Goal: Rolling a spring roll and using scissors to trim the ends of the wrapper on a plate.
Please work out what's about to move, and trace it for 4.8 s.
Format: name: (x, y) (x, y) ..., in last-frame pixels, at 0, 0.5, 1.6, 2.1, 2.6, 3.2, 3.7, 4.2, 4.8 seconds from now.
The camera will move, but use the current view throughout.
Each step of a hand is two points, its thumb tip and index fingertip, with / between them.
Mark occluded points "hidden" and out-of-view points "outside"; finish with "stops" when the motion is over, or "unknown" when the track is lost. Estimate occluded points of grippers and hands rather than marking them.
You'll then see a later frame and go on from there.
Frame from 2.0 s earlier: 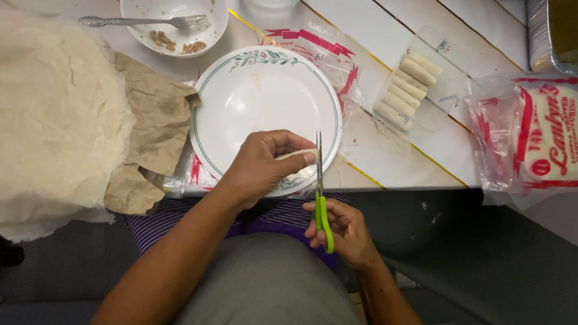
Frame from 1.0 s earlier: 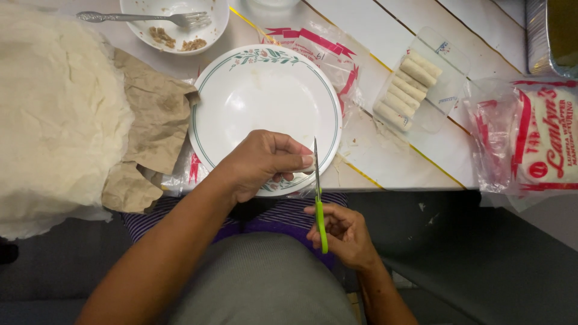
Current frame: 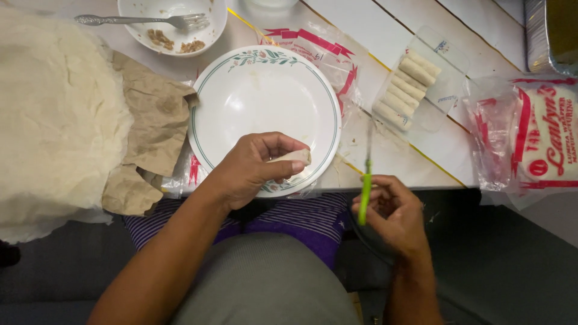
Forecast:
green-handled scissors: (368, 172) (379, 146) (352, 146) (347, 155) (350, 162) (344, 181) (311, 194) (306, 196) (300, 195)
spring roll: (291, 159) (284, 159) (286, 158) (287, 159) (283, 162) (282, 159) (278, 160) stops
left hand: (305, 170)/(306, 153) (302, 165)/(301, 143) (300, 164)/(300, 142) (294, 165)/(297, 145) (294, 168)/(295, 149) (294, 165)/(292, 147) (293, 167)/(293, 153) (293, 166)/(292, 152) (292, 165)/(289, 152)
right hand: (352, 209)/(364, 180) (375, 183)/(389, 162) (318, 186)/(323, 147) (307, 194)/(318, 154) (306, 195)/(322, 155) (313, 215)/(325, 180) (304, 237)/(300, 209) (310, 244)/(294, 217) (301, 241)/(285, 218)

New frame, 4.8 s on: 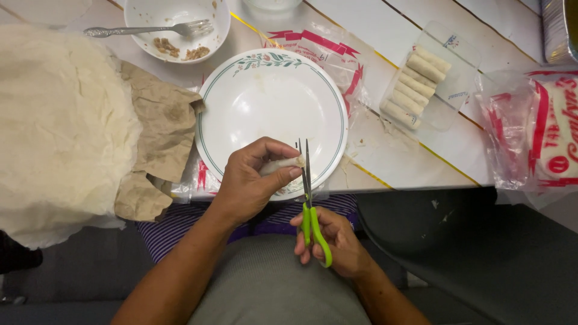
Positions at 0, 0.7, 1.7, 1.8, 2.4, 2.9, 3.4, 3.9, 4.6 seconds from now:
right hand: (311, 249)/(294, 224) (307, 241)/(297, 223) (304, 248)/(295, 224) (306, 244)/(294, 222) (307, 248)/(297, 218) (305, 246)/(297, 215) (303, 242)/(299, 213) (306, 234)/(302, 211) (315, 253)/(293, 226)

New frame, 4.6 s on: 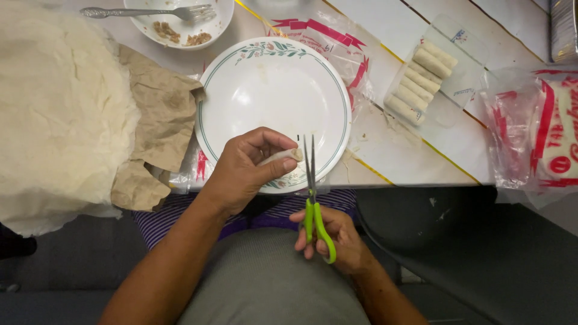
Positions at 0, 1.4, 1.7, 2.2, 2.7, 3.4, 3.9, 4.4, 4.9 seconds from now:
green-handled scissors: (312, 198) (303, 193) (313, 186) (393, 155) (396, 148) stops
spring roll: (281, 158) (278, 159) (279, 161) (283, 157) (284, 153) (290, 162) (291, 169) (286, 164) (282, 165)
left hand: (295, 164)/(294, 149) (296, 164)/(295, 152) (296, 166)/(296, 154) (294, 165)/(292, 145) (289, 160)/(291, 150) (295, 158)/(303, 152) (309, 175)/(309, 160) (299, 169)/(302, 158) (297, 167)/(298, 160)
right hand: (316, 245)/(294, 218) (299, 235)/(287, 213) (306, 226)/(300, 202) (396, 188)/(411, 174) (404, 178)/(408, 170) (316, 174)/(319, 156) (310, 164)/(311, 159) (324, 168)/(315, 152) (298, 167)/(300, 159)

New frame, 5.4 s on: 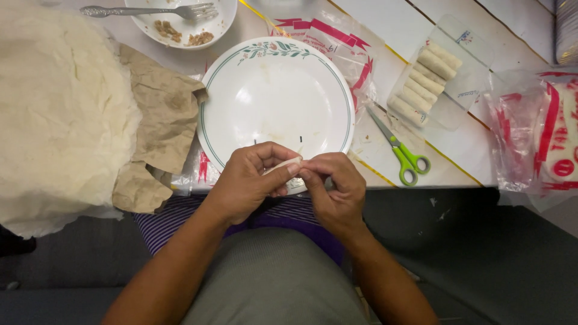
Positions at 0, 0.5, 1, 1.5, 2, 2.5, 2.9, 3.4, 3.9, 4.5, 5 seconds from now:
spring roll: (283, 166) (282, 165) (281, 164) (260, 164) (253, 168) (270, 171) (275, 168) (271, 171) (276, 174) (281, 181) (281, 181)
left hand: (299, 165)/(300, 159) (299, 164)/(299, 158) (287, 162)/(292, 157) (269, 167)/(276, 153) (269, 170)/(271, 150) (270, 170)/(280, 159) (279, 171)/(280, 157) (284, 173)/(286, 161) (287, 184)/(284, 166) (292, 185)/(292, 171) (287, 186)/(289, 173)
right hand: (301, 168)/(302, 164) (299, 166)/(297, 163) (295, 176)/(302, 157) (273, 174)/(276, 162) (271, 170)/(276, 160) (284, 167)/(288, 166) (292, 167)/(295, 159) (294, 167)/(299, 162) (296, 175)/(304, 165) (298, 191)/(312, 164) (305, 184)/(312, 160)

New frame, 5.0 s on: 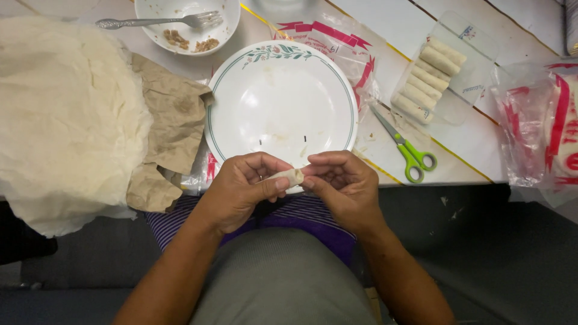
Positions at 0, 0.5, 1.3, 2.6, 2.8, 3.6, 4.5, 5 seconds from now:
left hand: (288, 182)/(291, 170) (287, 181)/(290, 171) (297, 172)/(301, 161) (301, 178)/(298, 164) (299, 176)/(297, 162) (298, 179)/(296, 161) (301, 181)/(300, 167) (301, 181)/(298, 162)
right hand: (307, 180)/(313, 157) (350, 148)/(357, 145) (302, 185)/(314, 167) (308, 174)/(310, 166) (314, 173)/(322, 157) (316, 177)/(325, 154) (304, 179)/(305, 173) (306, 182)/(310, 172)

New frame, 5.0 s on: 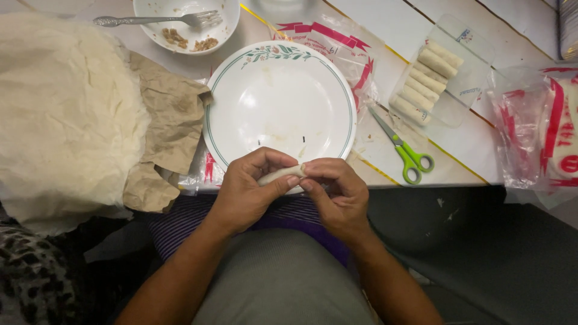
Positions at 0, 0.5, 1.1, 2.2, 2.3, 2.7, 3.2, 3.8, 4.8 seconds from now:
spring roll: (282, 174) (281, 174) (281, 175) (282, 177) (283, 175) (282, 175) (299, 172) (263, 179) (263, 182)
left hand: (300, 181)/(297, 162) (296, 179)/(296, 165) (297, 180)/(295, 164) (289, 188)/(288, 160) (288, 186)/(288, 164) (287, 182)/(287, 160) (302, 184)/(301, 158) (266, 184)/(269, 161) (269, 185)/(273, 169)
right hand: (304, 181)/(309, 172) (303, 179)/(306, 167) (304, 182)/(310, 164) (302, 180)/(304, 161) (304, 179)/(306, 158) (296, 181)/(298, 161) (315, 176)/(318, 157) (280, 195)/(289, 154) (279, 191)/(292, 152)

